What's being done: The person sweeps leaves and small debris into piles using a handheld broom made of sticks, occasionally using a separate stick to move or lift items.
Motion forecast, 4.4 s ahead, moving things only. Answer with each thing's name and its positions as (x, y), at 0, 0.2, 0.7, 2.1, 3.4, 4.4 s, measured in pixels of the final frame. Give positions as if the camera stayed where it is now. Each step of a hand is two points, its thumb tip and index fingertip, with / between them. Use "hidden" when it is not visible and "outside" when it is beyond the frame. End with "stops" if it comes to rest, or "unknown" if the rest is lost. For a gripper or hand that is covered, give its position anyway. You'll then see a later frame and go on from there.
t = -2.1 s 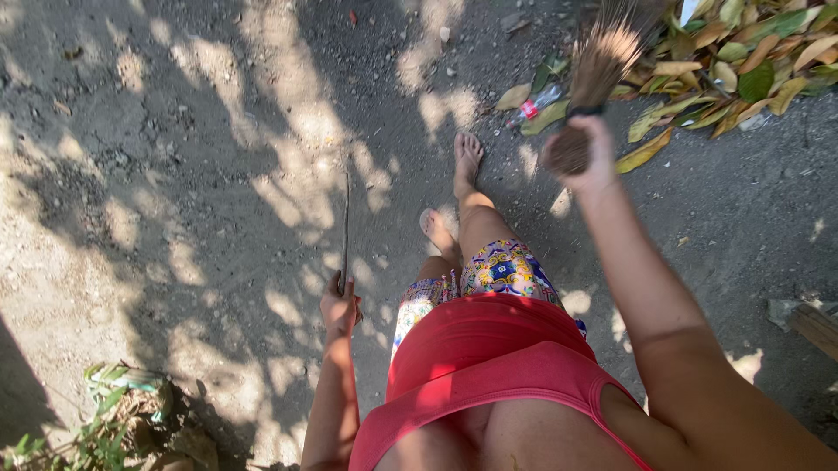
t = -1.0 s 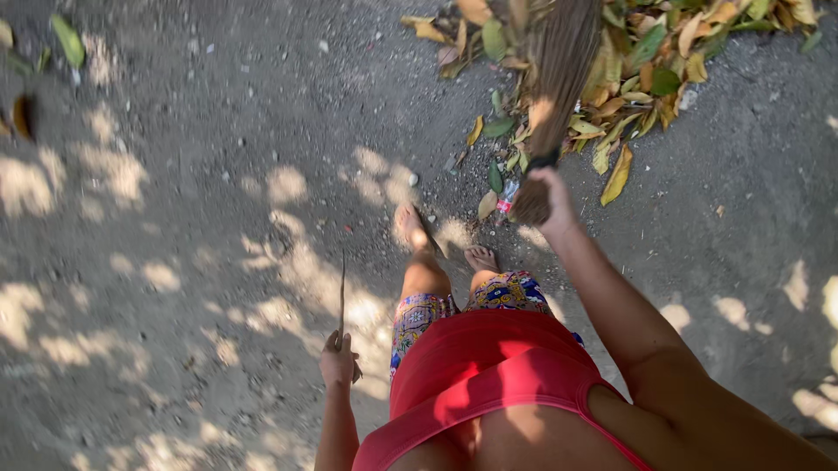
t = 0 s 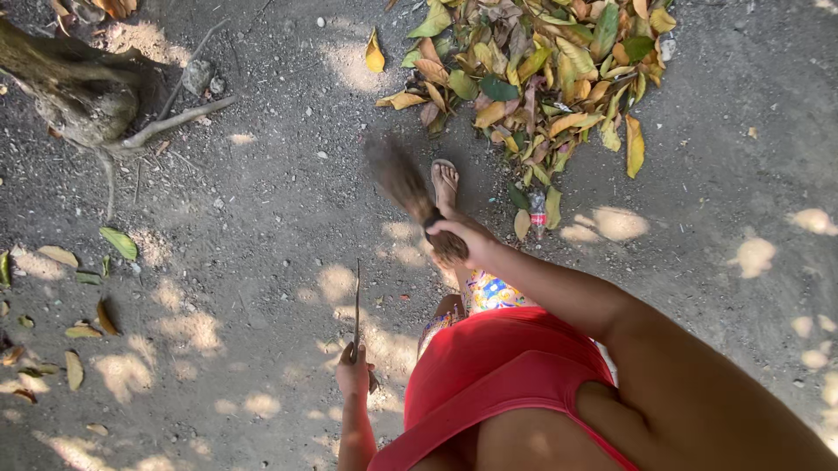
brown stick broom: (416, 199) (412, 157) outside outside outside (460, 28)
long thin stick: (357, 314) (341, 302) (297, 219) (183, 29) outside outside
large pile of yellow, green and brown leaves: (537, 76) (537, 76) outside outside outside outside
left hand: (362, 346)/(354, 339) (347, 333)/(337, 330) (305, 251)/(296, 250) (160, 57)/(158, 57) outside outside
right hand: (433, 232)/(429, 211) (431, 166)/(428, 167) (545, 12)/(533, 27) outside outside (436, 111)/(446, 122)

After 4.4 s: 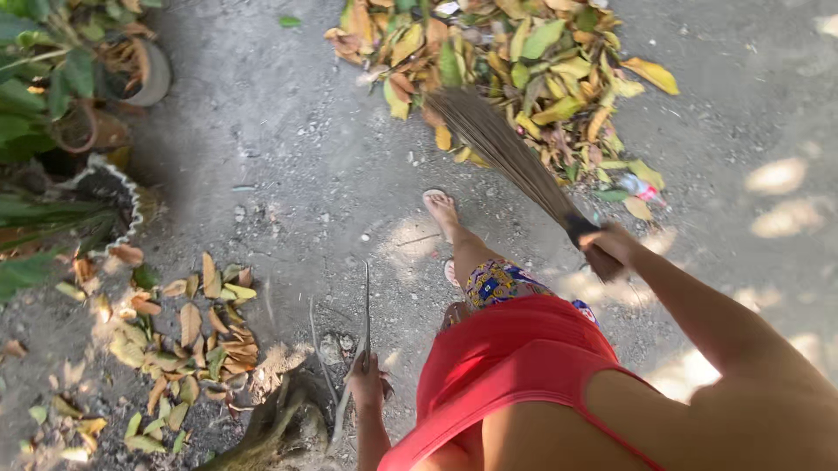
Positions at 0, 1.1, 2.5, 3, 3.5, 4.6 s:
brown stick broom: (526, 177) (721, 229) (754, 239) (765, 255) (737, 233) (712, 212)
long thin stick: (368, 321) (552, 218) (684, 157) (666, 166) (650, 162) (588, 180)
clear plastic bottle with red label: (639, 188) (639, 188) (639, 188) (628, 175) hidden (500, 207)
large pile of yellow, green and brown leaves: (504, 65) (554, 75) stops
left hand: (372, 349)/(366, 344) (543, 262)/(526, 248) (676, 167)/(664, 161) (650, 177)/(640, 171) (647, 179)/(635, 169) (592, 199)/(576, 191)
right hand: (580, 243)/(587, 239) (749, 318)/(737, 315) (725, 297)/(743, 308) (770, 333)/(784, 335) (782, 321)/(784, 311) (718, 277)/(732, 270)

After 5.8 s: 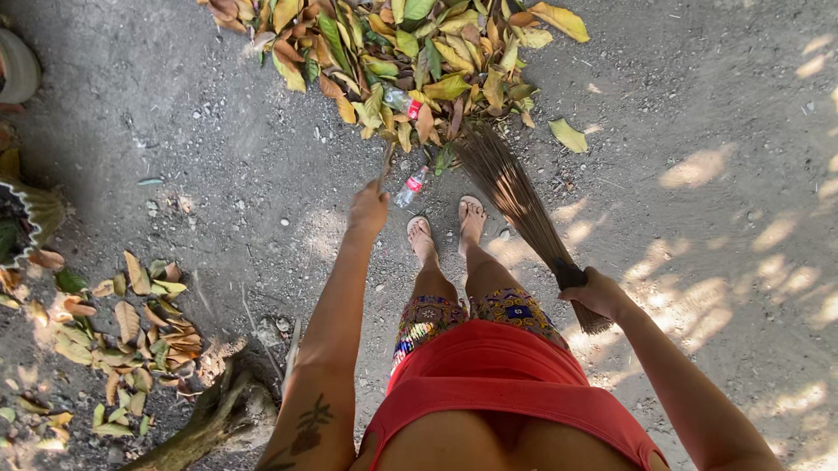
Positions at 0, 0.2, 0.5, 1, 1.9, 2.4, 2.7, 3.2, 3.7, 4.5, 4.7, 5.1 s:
brown stick broom: (528, 220) (518, 222) (527, 233) (511, 229) (454, 211) (469, 240) (451, 268) (457, 240) (475, 210) (465, 253) (442, 223) (425, 174)
long thin stick: (386, 167) (396, 135) (386, 155) (389, 189) (390, 200) (362, 244) (345, 280) (329, 278) (371, 252) (367, 265) (369, 258) (358, 269)
dirty plastic bottle with red label: (403, 103) (403, 103) (409, 144) (393, 202) stops
large pile of yellow, green and brown leaves: (393, 52) (393, 52) (393, 52) (393, 52) (403, 96) (395, 105) (392, 115) (397, 121) (403, 123) (402, 128) (398, 131) (392, 122)
left hand: (387, 196)/(378, 187) (401, 168)/(392, 158) (389, 173)/(385, 178) (389, 216)/(385, 210) (389, 210)/(386, 207) (351, 270)/(353, 262) (332, 315)/(335, 304) (323, 322)/(323, 312) (370, 277)/(370, 271) (360, 308)/(360, 301) (369, 289)/(366, 282) (357, 302)/(356, 296)
right hand: (560, 298)/(579, 282) (553, 300)/(572, 283) (559, 312)/(580, 298) (539, 301)/(562, 290) (483, 267)/(491, 268) (519, 310)/(530, 304) (511, 335)/(520, 324) (512, 315)/(521, 305) (515, 287)/(536, 271) (513, 320)/(527, 305) (482, 272)/(496, 261) (457, 248)/(463, 238)

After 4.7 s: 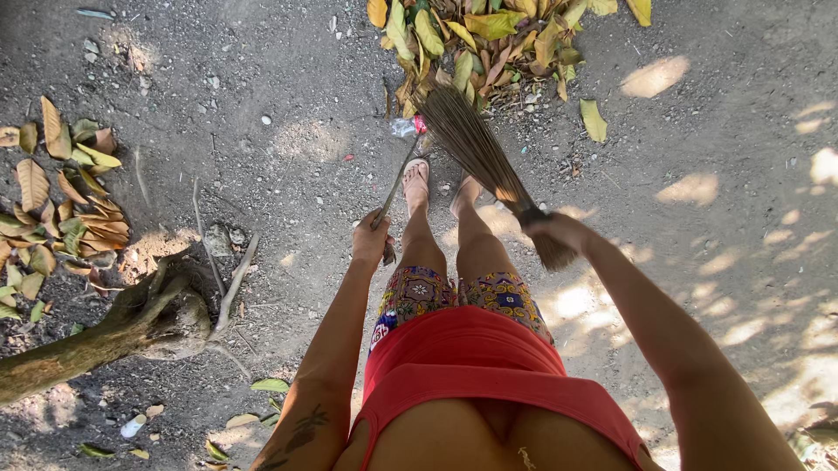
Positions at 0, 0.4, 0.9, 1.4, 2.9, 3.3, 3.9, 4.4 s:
brown stick broom: (491, 170) (507, 106) (462, 91) (536, 150) (451, 92) (518, 15) (498, 80) (618, 53)
long thin stick: (395, 186) (380, 195) (369, 200) (353, 188) (363, 183) (375, 159) (406, 108) (461, 35)
dirty plastic bottle with red label: (434, 131) (434, 131) (434, 131) (434, 131) (434, 131) (434, 131) (434, 131) outside
large pile of yellow, green and brown leaves: (478, 46) (483, 31) (506, 18) (466, 6) outside outside outside outside
left hand: (388, 220)/(383, 212) (372, 231)/(369, 224) (358, 242)/(355, 231) (341, 230)/(338, 220) (347, 227)/(342, 215) (362, 209)/(354, 200) (404, 132)/(398, 125) (454, 67)/(445, 59)
right hand: (524, 233)/(532, 226) (518, 201)/(521, 192) (474, 147)/(473, 152) (550, 238)/(555, 231) (477, 117)/(465, 116) (514, 133)/(506, 128) (549, 173)/(537, 171) (640, 162)/(627, 161)

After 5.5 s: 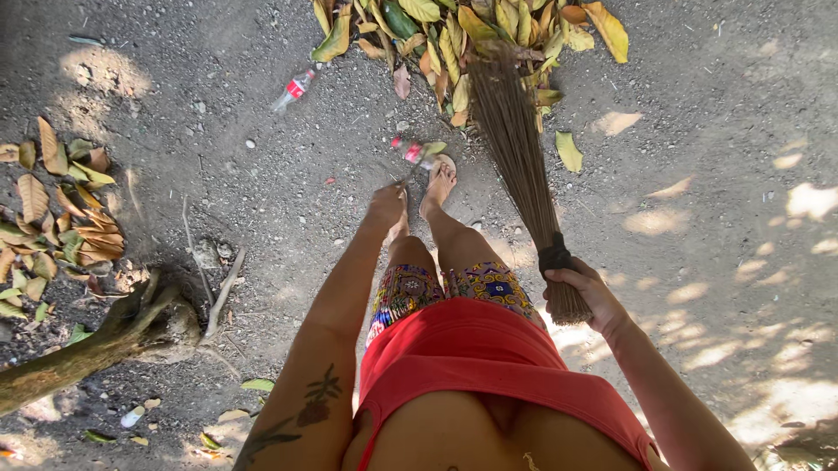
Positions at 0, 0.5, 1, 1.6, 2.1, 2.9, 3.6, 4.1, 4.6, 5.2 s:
brown stick broom: (524, 183) (466, 217) (483, 141) (418, 184) (364, 38) (446, 180) (635, 283) (625, 179) (714, 220) (716, 74)
long thin stick: (409, 177) (312, 239) (297, 161) (279, 167) (247, 228) (263, 188) (358, 187) (428, 191) (481, 173) (500, 132)
clear plastic bottle with red label: (293, 90) (293, 90) (293, 90) (319, 158) (321, 222) stops
dirty plastic bottle with red label: (412, 152) (317, 221) (347, 230) stops
large pile of yellow, green and brown leaves: (452, 42) (452, 42) (439, 44) (411, 29) outside outside outside outside outside outside
pale yellow-green leaf: (568, 152) (568, 152) (568, 152) (568, 152) (568, 152) (568, 152) (568, 152) (833, 25) outside outside
left hand: (401, 194)/(400, 193) (319, 252)/(314, 252) (304, 210)/(295, 198) (280, 191)/(277, 186) (237, 246)/(236, 242) (243, 203)/(244, 196) (333, 214)/(328, 201) (409, 210)/(398, 194) (470, 186)/(460, 171) (492, 147)/(476, 137)
right hand: (551, 273)/(549, 265) (510, 272)/(511, 274) (516, 238)/(518, 230) (463, 261)/(462, 258) (381, 94)/(389, 100) (450, 208)/(449, 215) (591, 307)/(593, 316) (594, 264)/(584, 251) (672, 296)/(659, 276) (673, 102)/(660, 108)

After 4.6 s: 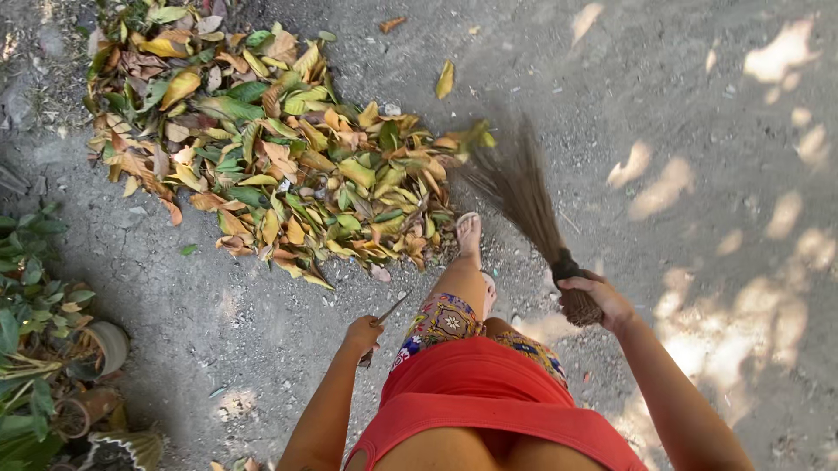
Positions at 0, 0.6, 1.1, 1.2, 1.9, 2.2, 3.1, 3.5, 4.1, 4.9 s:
brown stick broom: (534, 216) (469, 141) (395, 108) (408, 97) (384, 13) outside outside outside outside outside
long thin stick: (390, 310) (390, 275) (395, 235) (395, 229) (403, 155) (387, 103) (292, 42) (295, 24) (344, 21) (247, 93)
large pile of yellow, green and brown leaves: (268, 150) (294, 121) (281, 77) (277, 71) (269, 38) (306, 169) (306, 169) (306, 169) outside outside
left hand: (385, 325)/(379, 319) (386, 290)/(379, 290) (393, 249)/(387, 252) (395, 245)/(389, 248) (412, 172)/(404, 183) (399, 112)/(392, 125) (302, 40)/(300, 57) (303, 9)/(307, 29) outside/(361, 14) (275, 34)/(287, 64)
right hand: (561, 286)/(557, 275) (459, 176)/(461, 182) (469, 134)/(463, 142) (491, 104)/(483, 112) outside/(442, 17) outside outside outside outside outside

